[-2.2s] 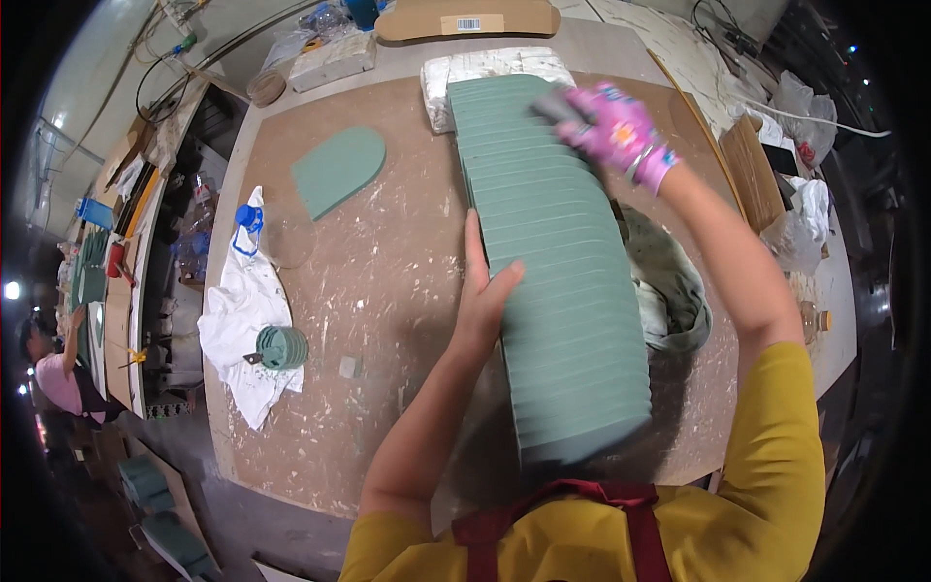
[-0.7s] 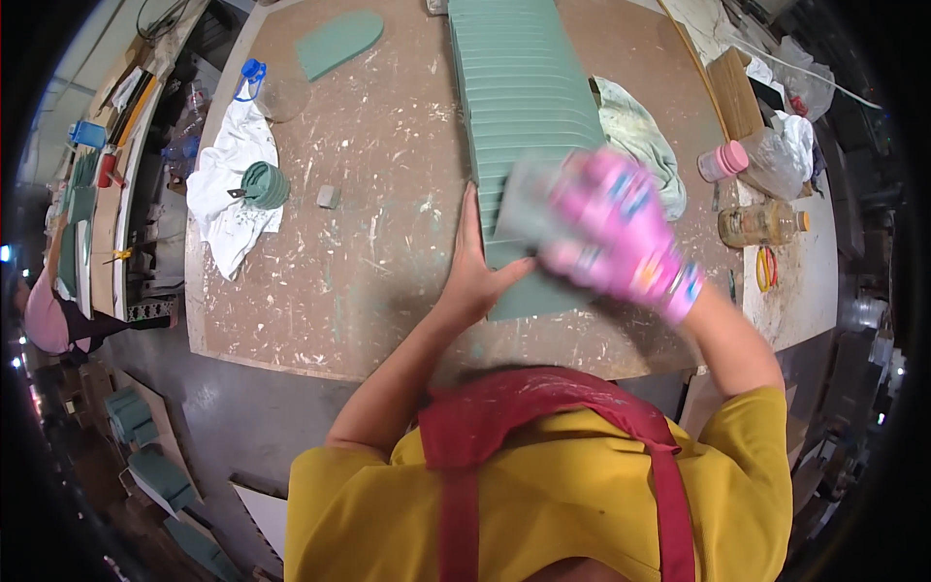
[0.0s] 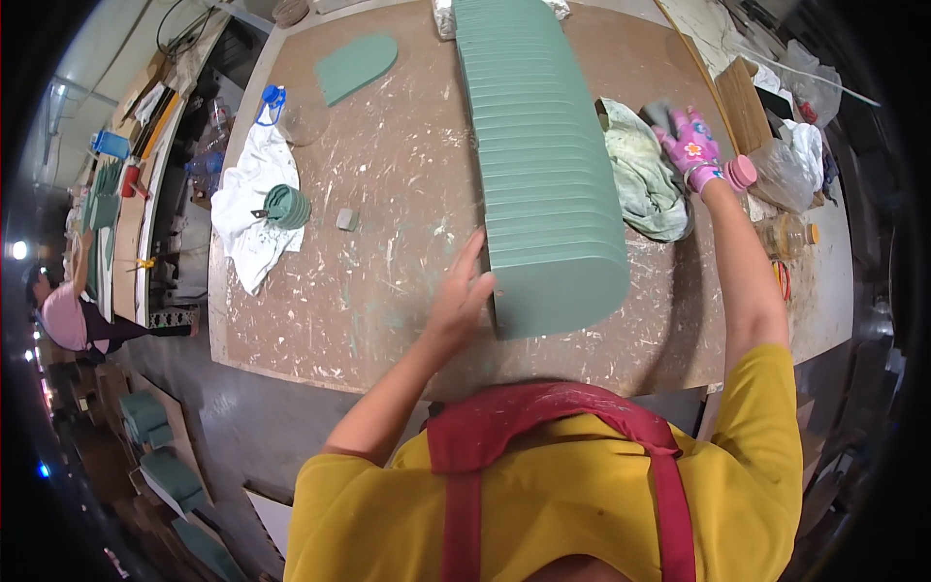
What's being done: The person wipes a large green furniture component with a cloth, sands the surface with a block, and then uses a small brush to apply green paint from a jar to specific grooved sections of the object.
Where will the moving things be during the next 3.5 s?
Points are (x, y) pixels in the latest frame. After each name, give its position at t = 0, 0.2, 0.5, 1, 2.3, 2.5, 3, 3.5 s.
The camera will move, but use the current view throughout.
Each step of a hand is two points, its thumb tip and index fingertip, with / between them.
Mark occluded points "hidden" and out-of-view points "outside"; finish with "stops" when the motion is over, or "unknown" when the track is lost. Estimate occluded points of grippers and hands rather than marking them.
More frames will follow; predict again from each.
pale green stained cloth: (642, 175) (642, 175) (638, 155) (554, 187) (722, 338) (744, 349) (855, 266) (822, 272)
plastic bottle with orange cap: (786, 234) (786, 234) (786, 234) (786, 234) (786, 234) (786, 234) (786, 234) (776, 271)
left hand: (494, 279)/(477, 236) (435, 269)/(426, 232) (519, 282)/(476, 212) (524, 285)/(500, 231) (702, 289)/(700, 294) (748, 304)/(747, 315) (746, 267)/(742, 225) (754, 290)/(765, 238)
right hand: (657, 130)/(675, 105) (651, 152)/(668, 119) (645, 210)/(653, 179) (592, 246)/(593, 211) (733, 356)/(722, 329) (757, 351)/(737, 319) (842, 274)/(849, 251) (805, 274)/(812, 250)

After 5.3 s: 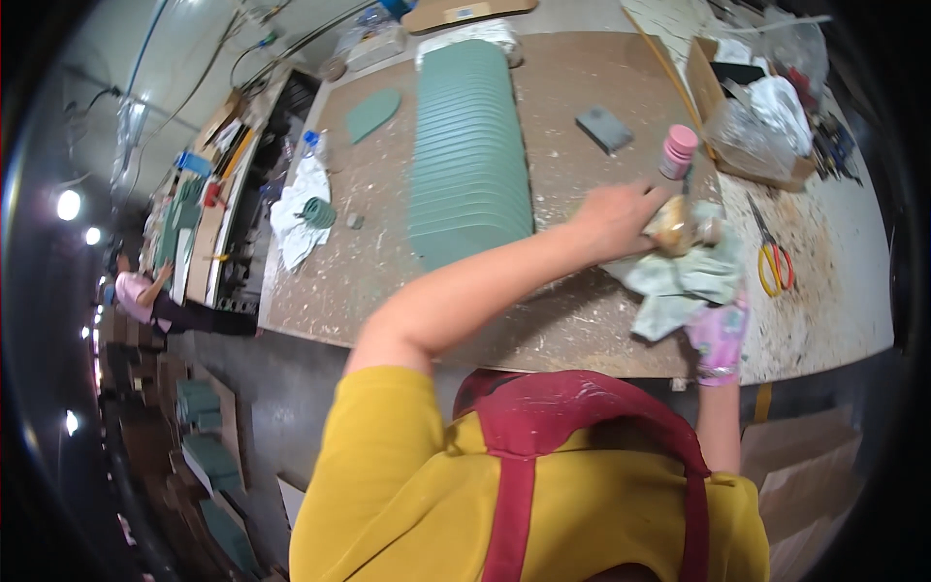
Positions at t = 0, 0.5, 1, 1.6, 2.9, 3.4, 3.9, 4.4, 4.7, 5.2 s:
pale green stained cloth: (684, 281) (668, 294) (442, 197) (525, 168) (444, 109) (482, 67) (555, 85) (514, 60) (447, 57) (447, 58)
plastic bottle with orange cap: (676, 226) (653, 158) stops
left hand: (647, 243)/(658, 196) (619, 224)/(592, 150) (468, 256)/(436, 206) (479, 257)/(442, 210) (453, 178)/(443, 154) (445, 137)/(434, 120) (443, 120)/(434, 103) (444, 110)/(438, 97) stops
right hand: (693, 287)/(695, 260) (701, 299)/(699, 273) (444, 251)/(431, 220) (519, 189)/(518, 164) (426, 156)/(414, 136) (495, 86)/(498, 79) (546, 82)/(541, 74) (506, 73)/(494, 63) (449, 77)/(441, 63) (448, 67)/(444, 53)

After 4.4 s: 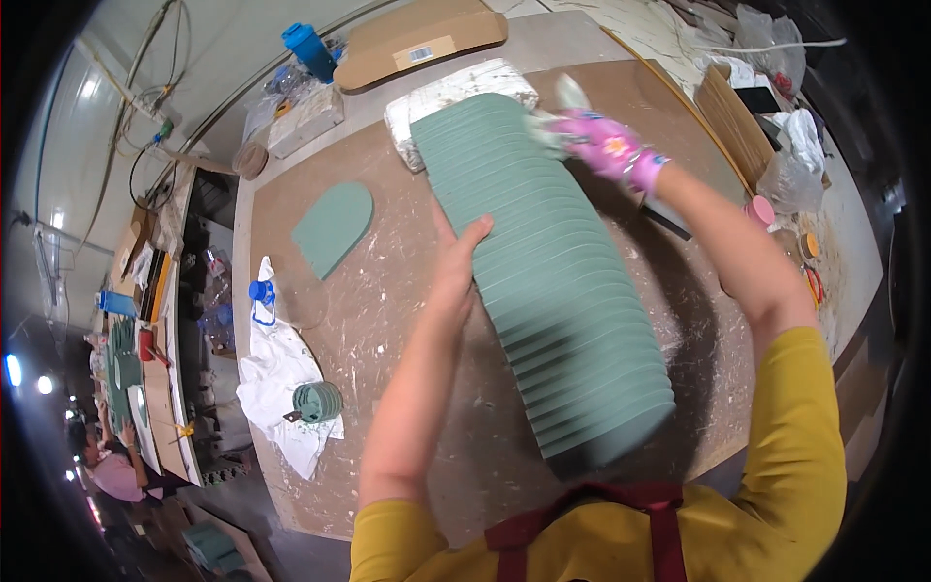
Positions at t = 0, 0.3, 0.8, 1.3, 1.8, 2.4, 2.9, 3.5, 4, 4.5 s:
pale green stained cloth: (561, 124) (463, 125) (447, 124) (558, 124) (667, 296) (686, 317) stops
small pink paint jar: (755, 214) (755, 214) (755, 214) (755, 214) (755, 214) (755, 214) (803, 297) (683, 434) (670, 440) (668, 438)
round pink jar lid: (762, 210) (762, 210) (762, 210) (762, 210) (762, 210) (762, 210) (815, 288) (747, 362) (743, 376) (743, 376)
left hand: (486, 218)/(450, 189) (490, 218)/(454, 188) (486, 223)/(451, 188) (486, 224)/(448, 192) (482, 214)/(431, 190) (500, 466)/(493, 452) (693, 444)/(692, 416) (695, 450)/(677, 404) (678, 450)/(661, 413) (677, 447)/(661, 410)
right hand: (552, 144)/(529, 128) (472, 158)/(452, 135) (454, 138)/(439, 116) (557, 122)/(552, 109) (670, 350)/(676, 302) (762, 208)/(755, 170) (791, 287)/(794, 249) (726, 377)/(734, 338) (734, 240)/(751, 220) (745, 231)/(750, 223)

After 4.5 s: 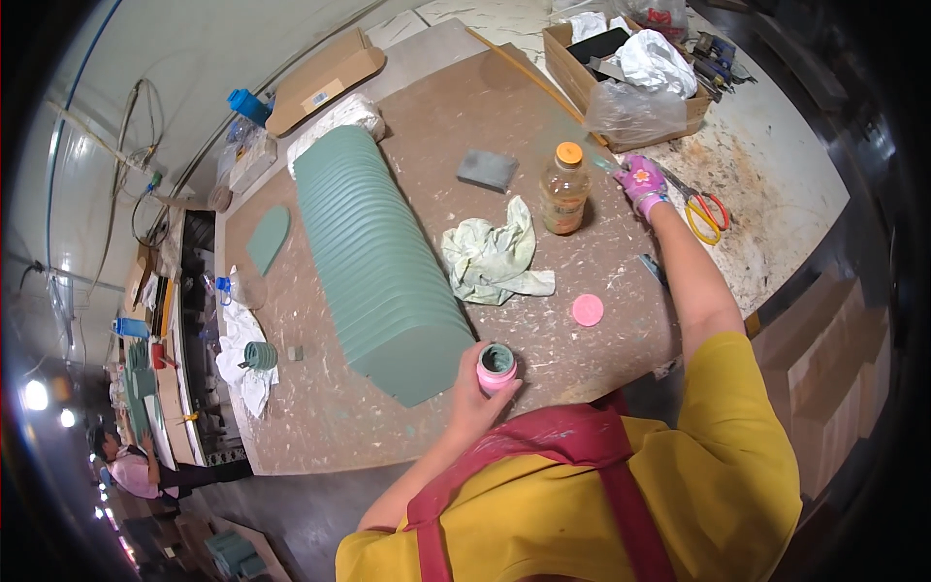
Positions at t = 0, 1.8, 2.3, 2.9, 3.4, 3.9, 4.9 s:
small pink paint jar: (496, 368) (401, 404) (400, 403) (399, 403) (405, 402) (392, 395) (380, 422)
short paint-stained metal blade: (610, 167) (324, 367) (325, 365) (331, 361) (344, 306) (401, 378) (412, 381)
left hand: (518, 381)/(488, 342) (448, 414)/(421, 376) unknown
right hand: (618, 174)/(628, 166) (373, 339)/(390, 325) (368, 337)/(384, 322) (369, 336)/(386, 323) (399, 286)/(415, 309) (436, 348)/(444, 372) (447, 378)/(449, 368)

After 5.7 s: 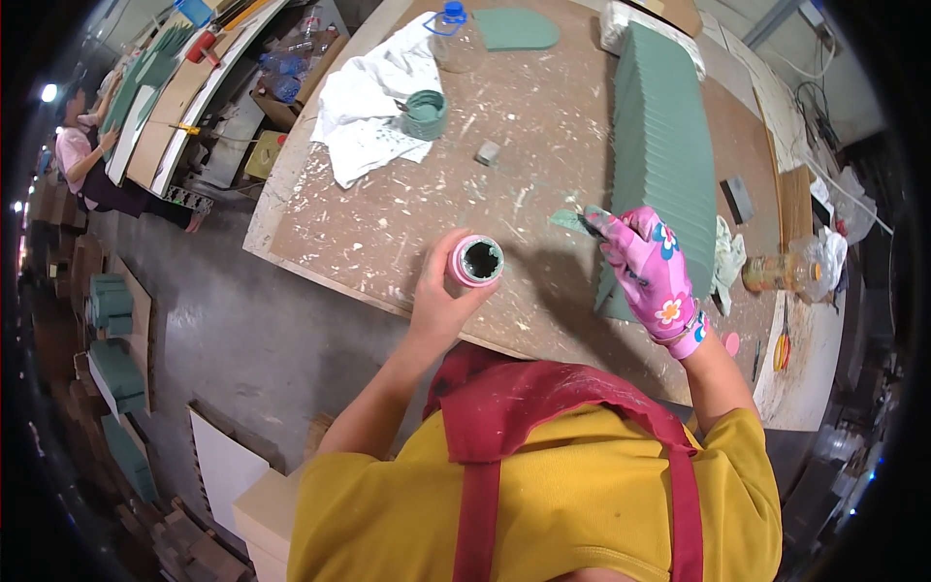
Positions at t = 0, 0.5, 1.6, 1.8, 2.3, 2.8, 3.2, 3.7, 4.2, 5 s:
small pink paint jar: (474, 262) (405, 220) (379, 196) (381, 192) (383, 146) (393, 124) (400, 138) (398, 151) (398, 162) (400, 176)
short paint-stained metal blade: (572, 221) (475, 175) (429, 178) stops
long paint-coated metal blade: (404, 106) (404, 106) (425, 103) (432, 101) (433, 111) (439, 87) (403, 94) (391, 118) (399, 130) (405, 137)
left hand: (488, 285)/(461, 232) (422, 234)/(389, 197) (397, 209)/(364, 174) (398, 206)/(366, 170) (398, 162)/(369, 130) (408, 141)/(377, 110) (422, 152)/(388, 118) (423, 164)/(382, 128) (422, 174)/(376, 135) (424, 194)/(384, 152)
right hand: (615, 259)/(593, 215) (505, 179)/(494, 168) (439, 93)/(424, 90) (443, 93)/(435, 91) (447, 88)/(456, 96) (473, 60)/(476, 73) (408, 71)/(421, 64) (428, 122)/(405, 101) (434, 132)/(425, 112) (430, 133)/(432, 121)

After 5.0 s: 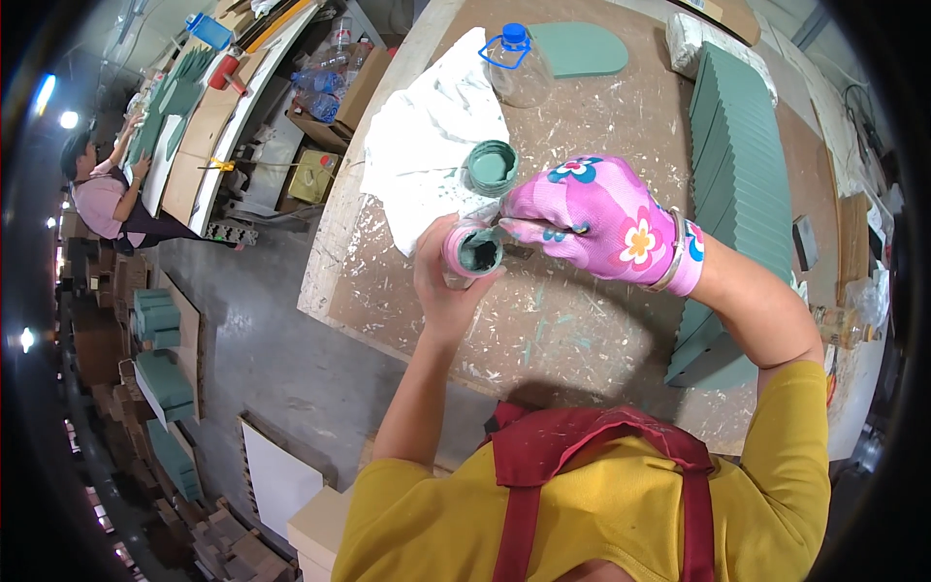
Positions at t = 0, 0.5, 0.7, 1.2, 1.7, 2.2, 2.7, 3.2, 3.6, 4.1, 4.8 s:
small pink paint jar: (473, 250) (484, 258) (482, 256) (479, 229) (473, 220) (466, 207) (518, 243) (564, 310) (599, 349) (616, 375) (622, 376)
long paint-coated metal blade: (486, 236) (496, 237) (498, 233) (519, 189) (499, 160) (516, 132) (535, 240) (593, 326) (623, 364) (646, 396) hidden
left hand: (499, 267)/(453, 226) (494, 271)/(466, 230) (495, 271)/(463, 228) (493, 249)/(461, 208) (491, 236)/(453, 203) (480, 225)/(445, 194) (538, 272)/(505, 211) (580, 340)/(559, 283) (612, 371)/(603, 323) (621, 392)/(615, 349) (626, 395)/(628, 351)
right hand: (519, 236)/(518, 213) (528, 234)/(529, 215) (530, 221)/(537, 211) (558, 149)/(560, 165) (499, 151)/(505, 146) (558, 103)/(555, 116) (562, 248)/(541, 236) (615, 330)/(612, 318) (645, 376)/(652, 370) (658, 407)/(663, 399) (656, 399)/(662, 392)

